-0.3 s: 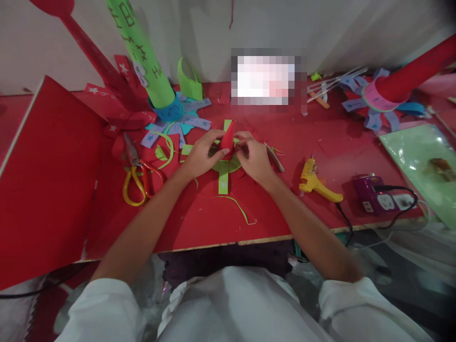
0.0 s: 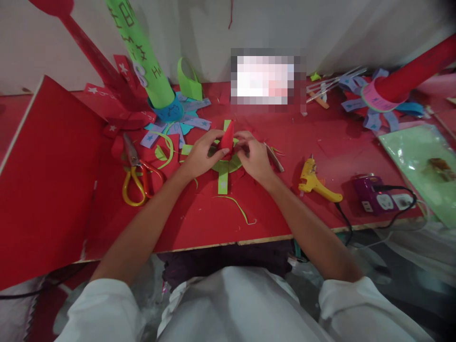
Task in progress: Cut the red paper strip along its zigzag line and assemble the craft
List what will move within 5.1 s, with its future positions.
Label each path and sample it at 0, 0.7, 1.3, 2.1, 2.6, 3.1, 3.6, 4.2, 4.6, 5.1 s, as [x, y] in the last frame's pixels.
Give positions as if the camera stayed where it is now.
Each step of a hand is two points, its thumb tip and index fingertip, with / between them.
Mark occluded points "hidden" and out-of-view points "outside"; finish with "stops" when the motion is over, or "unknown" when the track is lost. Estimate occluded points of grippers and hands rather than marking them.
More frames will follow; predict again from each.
right hand: [236, 149]/[231, 139] [238, 149]/[233, 140] [235, 146]/[234, 146] [240, 148]/[232, 143] [241, 147]/[233, 146] [240, 146]/[237, 146] [242, 152]/[235, 153] [235, 148]/[232, 147] stops

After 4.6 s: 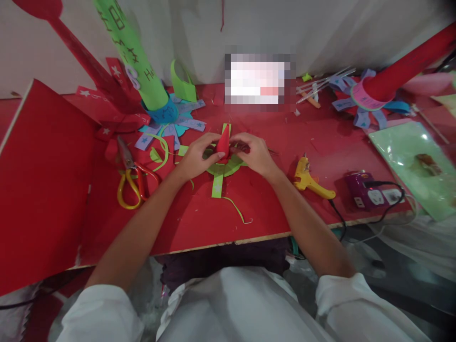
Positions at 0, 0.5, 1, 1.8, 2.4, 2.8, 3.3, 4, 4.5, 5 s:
left hand: [226, 154]/[225, 143] [225, 154]/[224, 139] [222, 150]/[223, 140] [203, 144]/[213, 145] [211, 164]/[222, 140] [215, 157]/[222, 147] [215, 156]/[221, 147] [218, 162]/[222, 149] [216, 155]/[219, 149] [225, 154]/[223, 143]
right hand: [231, 149]/[227, 145] [236, 149]/[225, 146] [237, 151]/[226, 149] [239, 152]/[226, 150] [233, 161]/[217, 144] [220, 163]/[215, 145] [219, 159]/[216, 146] [220, 162]/[216, 145] [221, 164]/[217, 145] [222, 156]/[220, 147]

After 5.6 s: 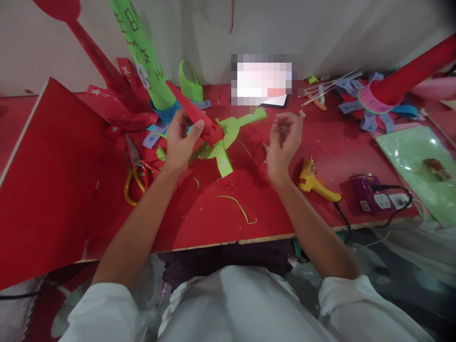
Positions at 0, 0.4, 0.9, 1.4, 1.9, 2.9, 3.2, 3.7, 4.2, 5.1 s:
red paper cone with green spoked base: [209, 131] [216, 135] [224, 138] [224, 138] [226, 138] [227, 143] [227, 142] [226, 139] stops
left hand: [201, 123]/[198, 116] [212, 130]/[207, 120] [227, 155]/[220, 115] [231, 154]/[222, 118] [233, 157]/[221, 114] [219, 137]/[214, 120] [218, 140]/[213, 116] [232, 151]/[229, 127] [229, 142]/[221, 122] [233, 144]/[225, 132]
right hand: [279, 121]/[274, 123] [242, 133]/[245, 152] [240, 139]/[250, 148] [241, 135]/[241, 150] [234, 141]/[240, 148] [233, 140]/[238, 146] [235, 142]/[239, 146] [233, 141]/[239, 148] [233, 141]/[232, 142] [233, 144]/[234, 147]

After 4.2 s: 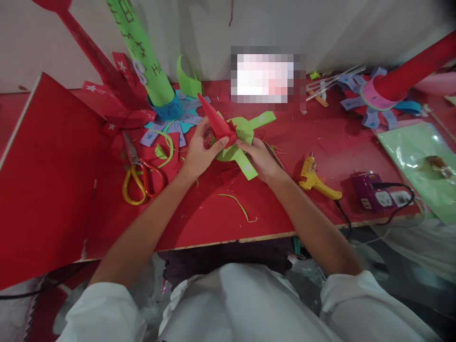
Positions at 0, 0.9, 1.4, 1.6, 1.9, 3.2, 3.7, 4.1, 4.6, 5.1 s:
red paper cone with green spoked base: [224, 133] [224, 134] [222, 136] [223, 136] [223, 136] [229, 147] stops
left hand: [228, 140]/[221, 118] [232, 142]/[225, 130] [231, 142]/[222, 122] [232, 142]/[222, 124] [232, 142]/[222, 126] [225, 161]/[233, 135] [223, 160]/[234, 136] [222, 160]/[233, 139] [223, 160]/[233, 139] [228, 159]/[235, 139]
right hand: [232, 139]/[231, 140] [232, 142]/[234, 145] [230, 145]/[232, 148] [231, 145]/[233, 147] [231, 144]/[234, 147] [236, 150]/[234, 152] [241, 152]/[234, 152] [241, 151]/[235, 154] [240, 147]/[234, 149] [240, 145]/[233, 146]

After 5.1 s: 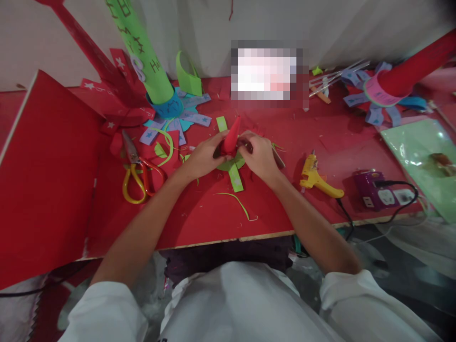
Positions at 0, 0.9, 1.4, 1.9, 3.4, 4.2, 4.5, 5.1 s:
red paper cone with green spoked base: [229, 144] [245, 135] [249, 135] [242, 137] [241, 147] [230, 153] stops
left hand: [228, 158]/[235, 137] [192, 119]/[200, 106] [216, 123]/[209, 109] [229, 136]/[218, 137] [189, 112]/[203, 110] [190, 112]/[192, 124] [198, 119]/[201, 119] [197, 120]/[202, 120]
right hand: [240, 144]/[233, 144] [261, 119]/[252, 114] unknown

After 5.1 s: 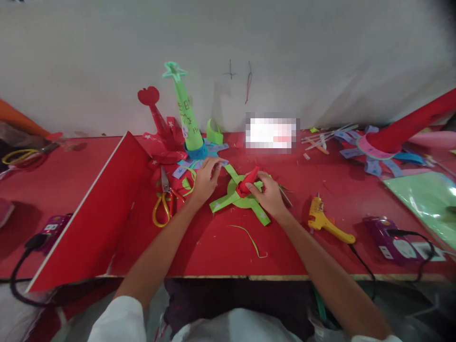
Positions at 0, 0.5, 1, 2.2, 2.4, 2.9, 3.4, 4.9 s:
red paper cone with green spoked base: [244, 187] [245, 187] [245, 187] [255, 179] [261, 176] [246, 181] [243, 180] [245, 176]
small green paper scrap: [186, 183] [186, 183] [186, 183] [186, 183] [186, 183] [186, 183] [184, 181] [235, 191]
left hand: [222, 164]/[225, 163] [218, 163]/[223, 164] [218, 163]/[223, 165] [208, 157]/[213, 160] [208, 157]/[212, 160] [208, 158]/[213, 160] [187, 178]/[190, 180] [231, 194]/[232, 193]
right hand: [246, 182]/[247, 178] [247, 182]/[248, 176] [247, 182]/[248, 176] [264, 170]/[263, 171] [268, 168]/[267, 170] [249, 179]/[249, 171] [249, 179]/[248, 167] [238, 188]/[239, 192]

